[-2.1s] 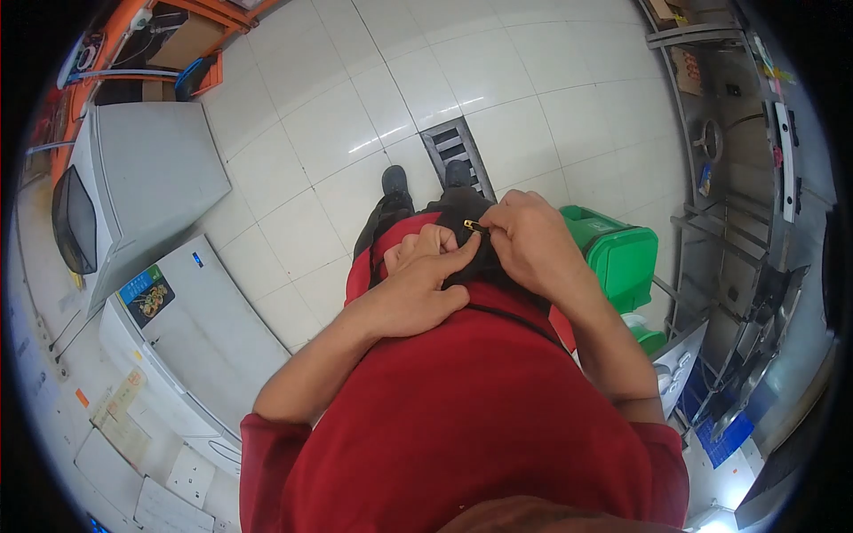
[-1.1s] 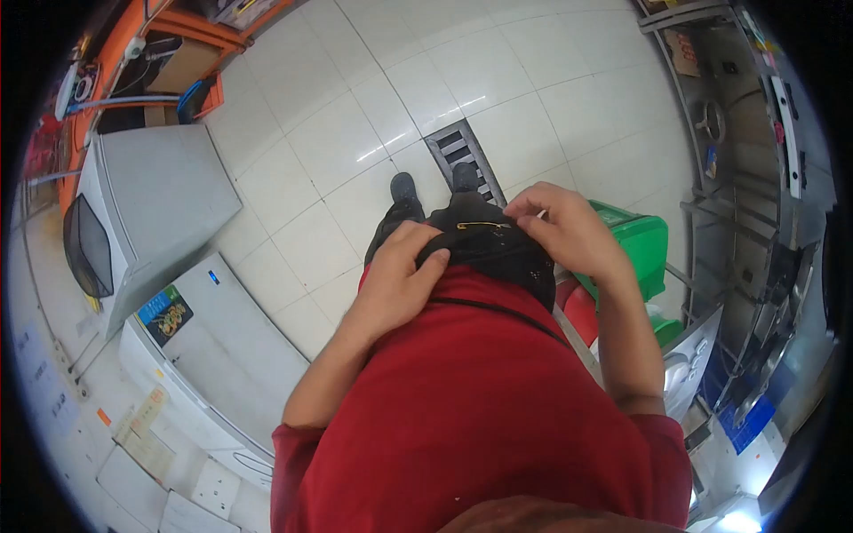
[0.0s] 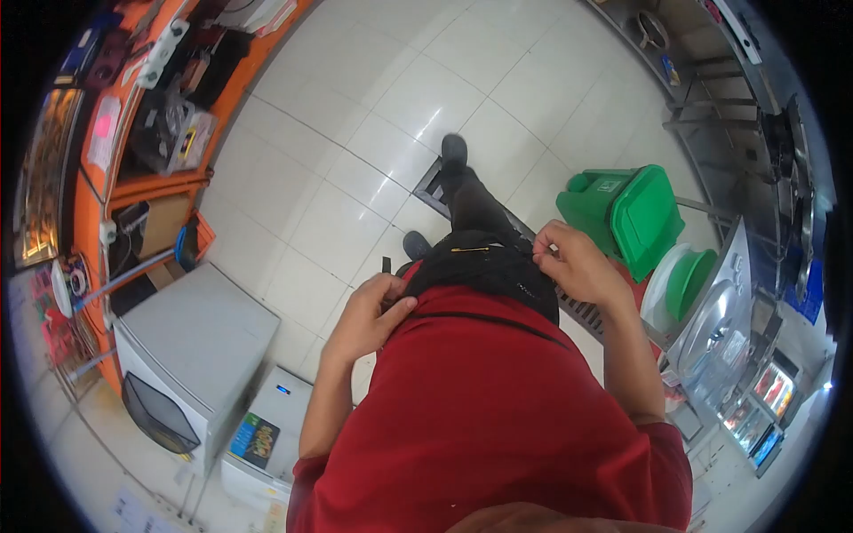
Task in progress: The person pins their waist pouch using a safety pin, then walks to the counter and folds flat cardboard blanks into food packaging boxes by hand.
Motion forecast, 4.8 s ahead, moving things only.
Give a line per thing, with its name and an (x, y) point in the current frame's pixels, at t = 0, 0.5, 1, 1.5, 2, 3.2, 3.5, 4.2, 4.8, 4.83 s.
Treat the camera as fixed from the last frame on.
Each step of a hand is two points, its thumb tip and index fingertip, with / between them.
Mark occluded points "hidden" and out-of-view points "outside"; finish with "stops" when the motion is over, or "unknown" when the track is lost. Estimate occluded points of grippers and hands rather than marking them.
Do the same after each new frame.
left hand: (413, 299)/(404, 296) (498, 8)/(489, 9) outside unknown
right hand: (543, 258)/(545, 253) (607, 71)/(607, 76) outside outside unknown

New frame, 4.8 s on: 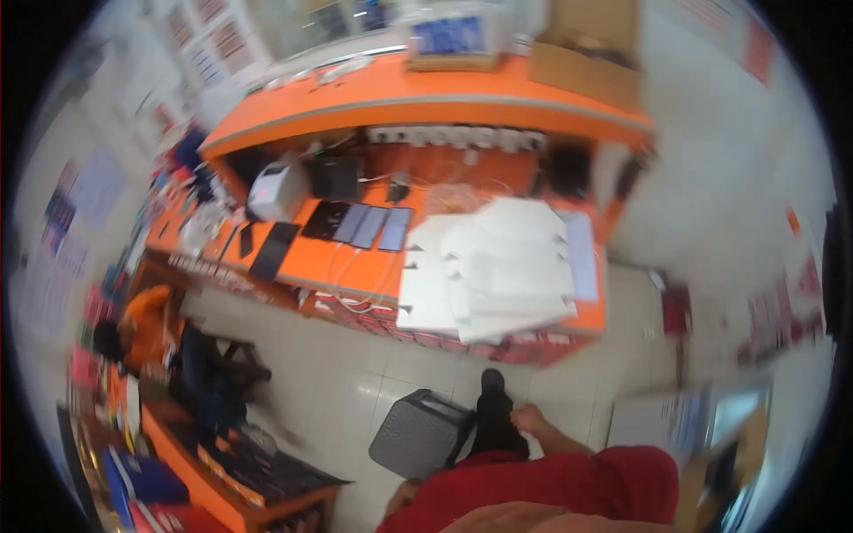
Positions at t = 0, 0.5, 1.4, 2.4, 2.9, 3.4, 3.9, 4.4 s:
dark plastic stool: (420, 434) (419, 429) (384, 395) (403, 424) (393, 428) stops
red and green cardboard box blank: (509, 264) (509, 264) (509, 264) (509, 264) (507, 260) (512, 257) (320, 345) (314, 361)
left hand: (413, 475)/(412, 474) (395, 449)/(380, 456) (346, 390)/(349, 391) (392, 430)/(390, 426) (391, 426)/(389, 420) (392, 421)/(392, 416) (312, 406)/(300, 383) (290, 398)/(283, 389)
right hand: (509, 414)/(509, 417) (483, 389)/(482, 393) (392, 380)/(399, 380) (388, 370)/(391, 364) (477, 312)/(482, 292) (507, 290)/(508, 279) (316, 403)/(305, 399) (272, 521)/(262, 517)

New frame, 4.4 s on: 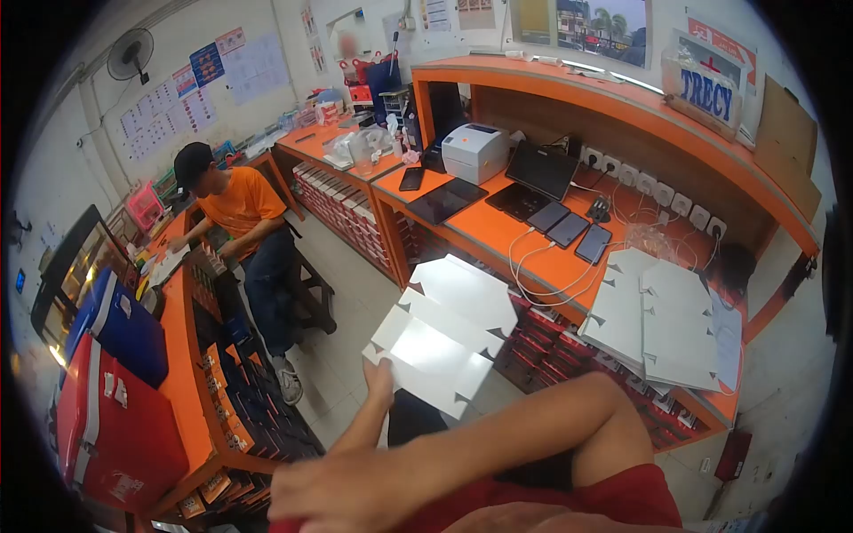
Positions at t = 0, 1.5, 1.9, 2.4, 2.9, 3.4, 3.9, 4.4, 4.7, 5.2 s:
dark plastic stool: (489, 453) (489, 453) (489, 453) hidden hidden hidden hidden (448, 459) (456, 447) (431, 410)
red and green cardboard box blank: (441, 333) (462, 344) (515, 375) (460, 363) (419, 409) (372, 357) (314, 386) (345, 372) (366, 369) (343, 352)
left hand: (386, 358)/(381, 344) (429, 355)/(438, 348) (494, 381)/(484, 359) (430, 379)/(441, 368) (411, 381)/(420, 383) (356, 339)/(363, 333) (326, 387)/(321, 378) (361, 377)/(353, 370) (373, 363)/(373, 363) (351, 349)/(353, 347)
right hand: (312, 525)/(288, 506) (515, 371)/(525, 341) (528, 384)/(531, 367) (460, 445)/(448, 418) (419, 392)/(420, 368) (376, 361)/(371, 341) (342, 390)/(344, 382) (444, 470)/(451, 470) (432, 462)/(438, 466) (401, 429)/(406, 432)

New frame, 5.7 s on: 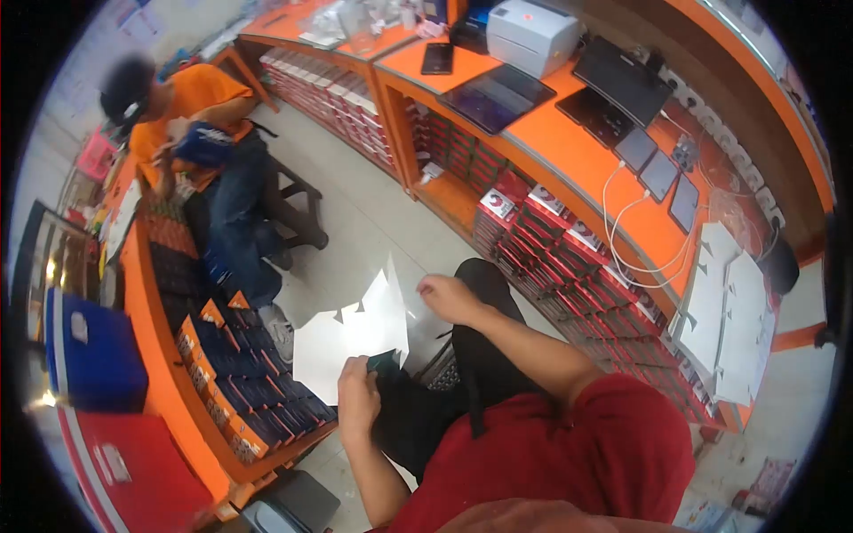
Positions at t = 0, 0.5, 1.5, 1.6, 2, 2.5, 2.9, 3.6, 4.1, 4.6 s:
red and green cardboard box blank: (353, 340) (374, 391) (439, 269) (440, 266) (439, 280) (447, 258) (409, 286) (430, 260) (406, 272) (399, 264)
left hand: (372, 373)/(370, 360) (387, 415)/(383, 394) (436, 303)/(403, 283) (430, 305)/(399, 288) (417, 319)/(394, 304) (415, 320)/(408, 311) (419, 260)/(416, 252) (429, 256)/(444, 245) (412, 257)/(418, 243) (436, 275)/(434, 264)
right hand: (423, 303)/(418, 294) (450, 402)/(446, 389) (452, 318)/(448, 299) (450, 308)/(449, 289) (430, 336)/(421, 310) (504, 270)/(502, 250) (466, 280)/(449, 248) (452, 277)/(454, 233) (451, 291)/(443, 267) (446, 262)/(439, 257)

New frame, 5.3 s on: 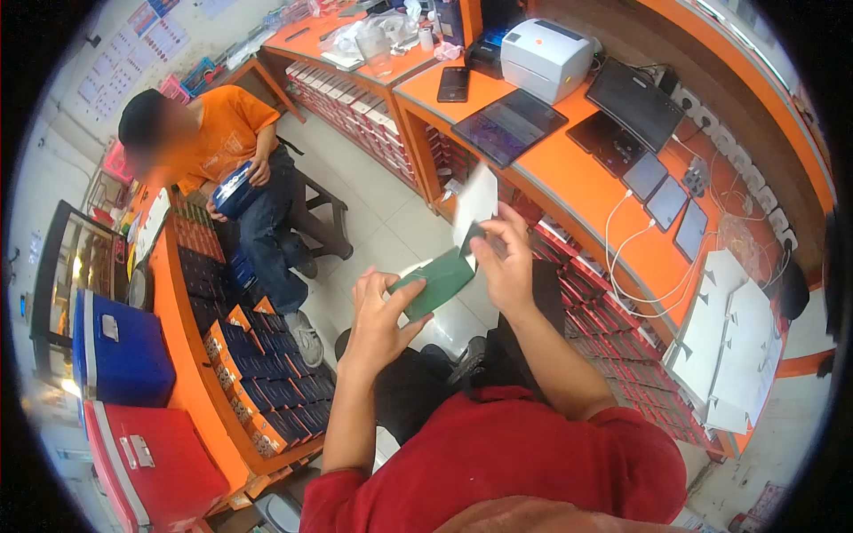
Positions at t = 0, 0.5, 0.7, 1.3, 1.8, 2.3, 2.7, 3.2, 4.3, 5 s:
red and green cardboard box blank: (450, 260) (442, 253) (451, 255) (442, 270) (442, 285) (449, 282) (443, 277) (429, 287) (436, 295) (446, 296)
left hand: (421, 314)/(416, 281) (413, 305)/(398, 263) (424, 309)/(414, 269) (434, 319)/(429, 286) (441, 335)/(433, 289) (436, 335)/(431, 305) (431, 329)/(433, 304) (429, 335)/(431, 308) (462, 347)/(459, 319) (357, 306)/(383, 287)
right hand: (469, 247)/(475, 235) (483, 231)/(488, 227) (483, 236)/(489, 228) (453, 266)/(457, 256) (463, 265)/(467, 260) (472, 279)/(477, 257) (452, 283)/(464, 261) (445, 291)/(451, 267) (469, 285)/(481, 258) (508, 259)/(501, 259)

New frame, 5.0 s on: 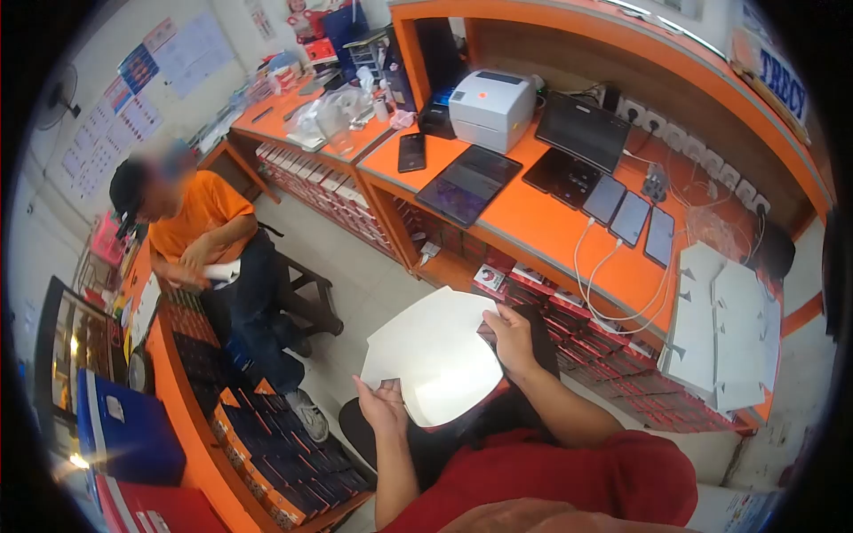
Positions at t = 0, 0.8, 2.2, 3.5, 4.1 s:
red and green cardboard box blank: (433, 357) (436, 405) (417, 363) (432, 359) (430, 373)
left hand: (352, 379)/(374, 358) (388, 377)/(398, 374) (389, 382)/(401, 373) (388, 386)/(382, 354) (393, 382)/(405, 365)
right hand: (485, 313)/(479, 313) (445, 369)/(439, 375) (450, 339)/(455, 317) (454, 337)/(455, 329) (469, 379)/(451, 340)

